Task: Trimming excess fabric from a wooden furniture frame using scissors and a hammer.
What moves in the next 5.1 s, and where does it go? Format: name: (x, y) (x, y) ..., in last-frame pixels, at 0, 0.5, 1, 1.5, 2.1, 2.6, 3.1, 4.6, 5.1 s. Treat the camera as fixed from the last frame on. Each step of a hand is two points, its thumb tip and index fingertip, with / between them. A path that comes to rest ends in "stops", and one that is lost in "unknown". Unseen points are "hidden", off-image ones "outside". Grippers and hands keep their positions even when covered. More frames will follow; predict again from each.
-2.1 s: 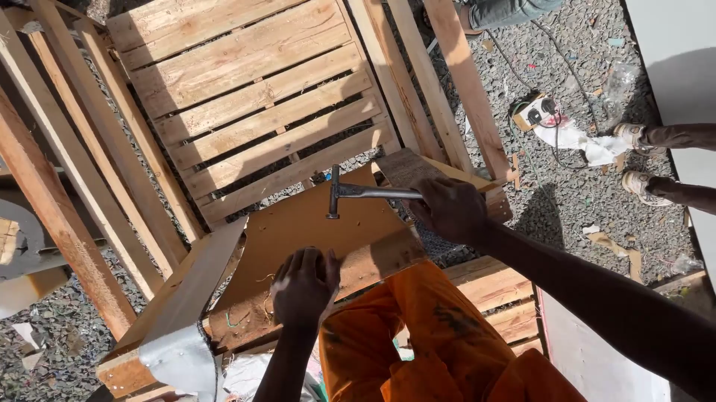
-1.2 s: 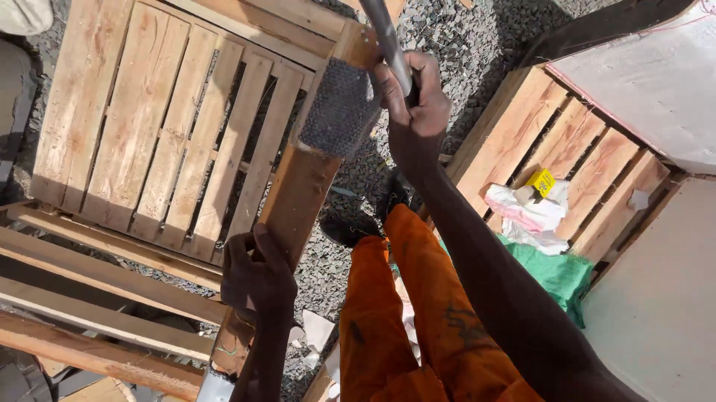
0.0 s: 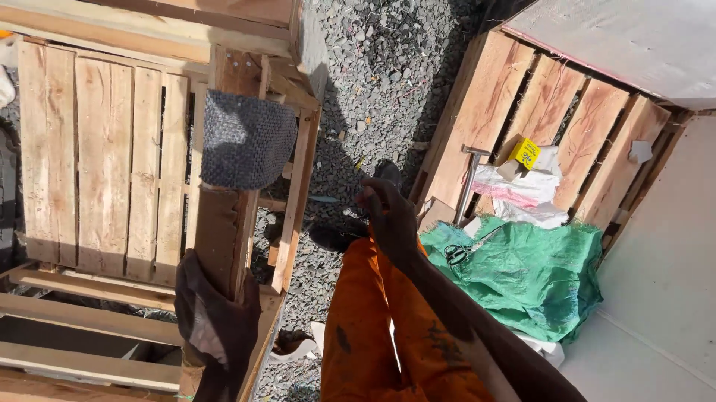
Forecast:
black-handled scissors: (470, 248) (470, 248) (470, 248) (470, 248) (470, 248) (470, 248) (470, 248) (470, 248) (553, 270)
wooden armchair frame: (151, 201) (105, 260) (90, 268) (91, 270) (96, 251) (90, 244) (88, 261) hidden hidden
left hand: (245, 275)/(187, 252) (239, 285)/(200, 266) (233, 283)/(196, 264) stops
right hand: (368, 194)/(365, 185) (169, 216)/(189, 213) (178, 213)/(199, 210) (177, 211)/(196, 211) (185, 208)/(201, 210) (185, 207)/(196, 209) (181, 208)/(195, 209) (552, 263)/(548, 260) (655, 165)/(674, 177)

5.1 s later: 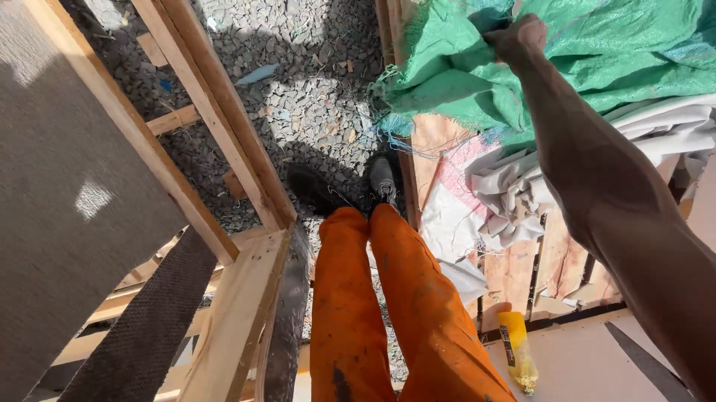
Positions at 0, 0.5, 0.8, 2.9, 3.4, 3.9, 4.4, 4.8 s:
black-handled scissors: (455, 107) (469, 148) (381, 183) (47, 99) (112, 116) (74, 235) (166, 294) (180, 269)
wooden armchair frame: hidden (125, 231) (50, 262) outside outside outside outside outside
dark grey textured fabric scrap: outside outside outside outside outside (140, 253) (234, 322) (236, 298)
right hand: (487, 37)/(507, 43) (460, 201)/(449, 182) (397, 211)/(396, 217) (90, 121)/(111, 120) (163, 125)/(176, 130) (146, 220)/(150, 205) (187, 243)/(165, 239) (216, 212)/(142, 233)

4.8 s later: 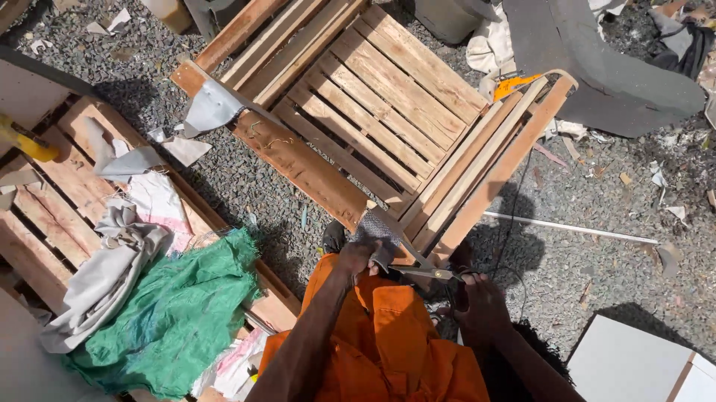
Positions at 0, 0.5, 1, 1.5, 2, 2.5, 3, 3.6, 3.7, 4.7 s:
black-handled scissors: (431, 272) (427, 262) (420, 249) (425, 249) (404, 224) (382, 206) (349, 176) (312, 142) (306, 137) (284, 112)
dark grey textured fabric scrap: (378, 240) (402, 229) (393, 222) (389, 224) (394, 235) (387, 251) (226, 202) hidden hidden hidden
light grey fabric scrap: (205, 115) (205, 115) (205, 115) (205, 115) (205, 115) (205, 115) (205, 115) (260, 104) (262, 104) (267, 102)
left hand: (377, 245)/(377, 245) (405, 231)/(396, 253) (392, 232)/(395, 246) (397, 231)/(395, 241) (393, 245)/(391, 258) (364, 256)/(355, 277) (225, 183)/(223, 196) (265, 131)/(268, 136) (263, 117)/(262, 137) (245, 98)/(238, 113)
right hand: (438, 311)/(462, 273) (432, 277)/(447, 263) (443, 255)/(442, 267) (437, 254)/(432, 256) (421, 242)/(427, 230) (391, 231)/(417, 236) (395, 237)/(402, 231) (320, 171)/(343, 149) (323, 169)/(335, 141) (304, 138)/(314, 118)

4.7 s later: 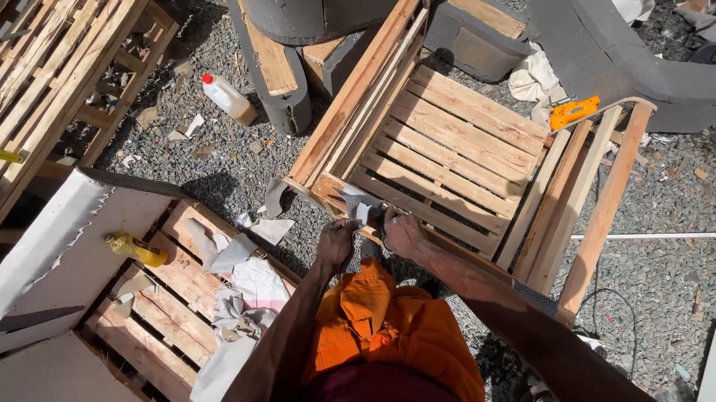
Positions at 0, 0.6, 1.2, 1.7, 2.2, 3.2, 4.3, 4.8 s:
black-handled scissors: (367, 211) (371, 203) (396, 253) (418, 259) (349, 298) (280, 383) (219, 361) (219, 361)
wooden armchair frame: (453, 179) (453, 179) (453, 179) (453, 179) (453, 179) (350, 211) hidden hidden
green woven sack: (274, 388) (274, 388) (274, 388) (274, 388) (274, 388) (274, 388) outside outside
light grey fabric scrap: (358, 210) (354, 230) (344, 370) (356, 298) (361, 273) stops
left hand: (360, 227)/(356, 243) (358, 236)/(363, 253) (329, 361)/(343, 366) (297, 334)/(302, 328) (324, 344)/(335, 347) (281, 393)/(286, 400) (312, 400)/outside (322, 347)/(337, 348)
right hand: (391, 233)/(396, 211) (394, 228)/(398, 208) (406, 277)/(431, 268) (433, 268)/(445, 260) (361, 311)/(375, 304) (299, 233)/(314, 194) unknown

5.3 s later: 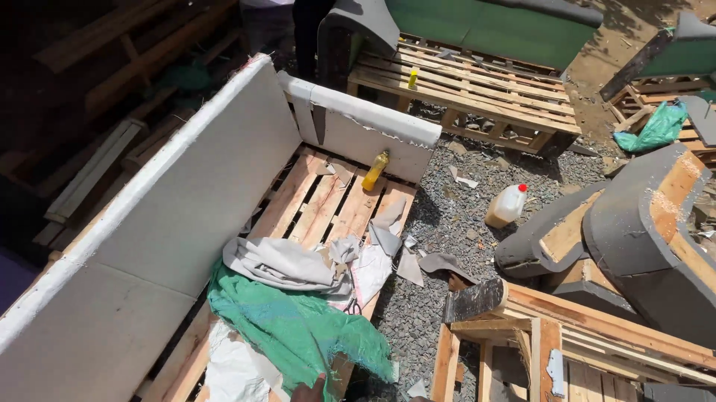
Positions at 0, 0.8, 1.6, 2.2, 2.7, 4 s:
green woven sack: (296, 329) (370, 337) (327, 328) (315, 332) (316, 332) (303, 320)
left hand: (331, 374)/(329, 370) (374, 324)/(386, 331) (386, 386)/(398, 348) (371, 361)/(375, 353) (369, 346)/(366, 350) (379, 393)/(371, 385)
right hand: (423, 372)/(425, 370) (473, 392)/(467, 385) outside/(408, 401) (383, 397)/outside (409, 401)/outside outside

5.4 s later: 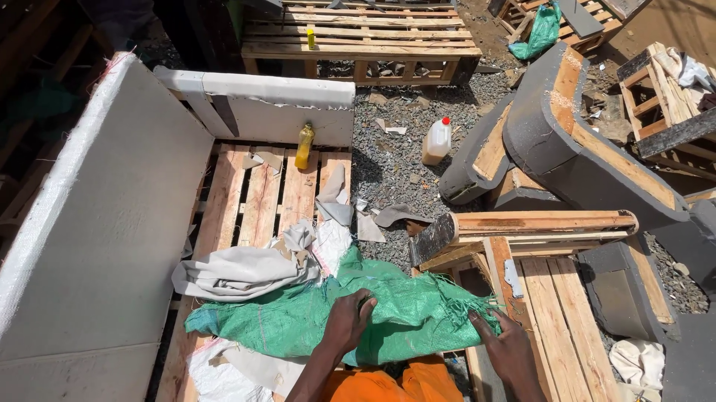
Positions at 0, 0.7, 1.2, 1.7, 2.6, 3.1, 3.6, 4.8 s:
green woven sack: (347, 316) (323, 311) (349, 306) (363, 268) (380, 319) (381, 335) (427, 312) (220, 387)
left hand: (375, 302)/(372, 306) (419, 356)/(406, 327) (331, 287)/(337, 285) (351, 237)/(352, 223) (364, 352)/(363, 325) (329, 378)/(323, 366) (490, 345)/(457, 284) (283, 385)/(262, 376)
right hand: (473, 319)/(492, 324) (422, 347)/(428, 330) (472, 313)/(478, 317) (509, 295)/(519, 283) (480, 331)/(475, 308) (451, 364)/(459, 337) (462, 356)/(455, 345) (420, 296)/(415, 297)

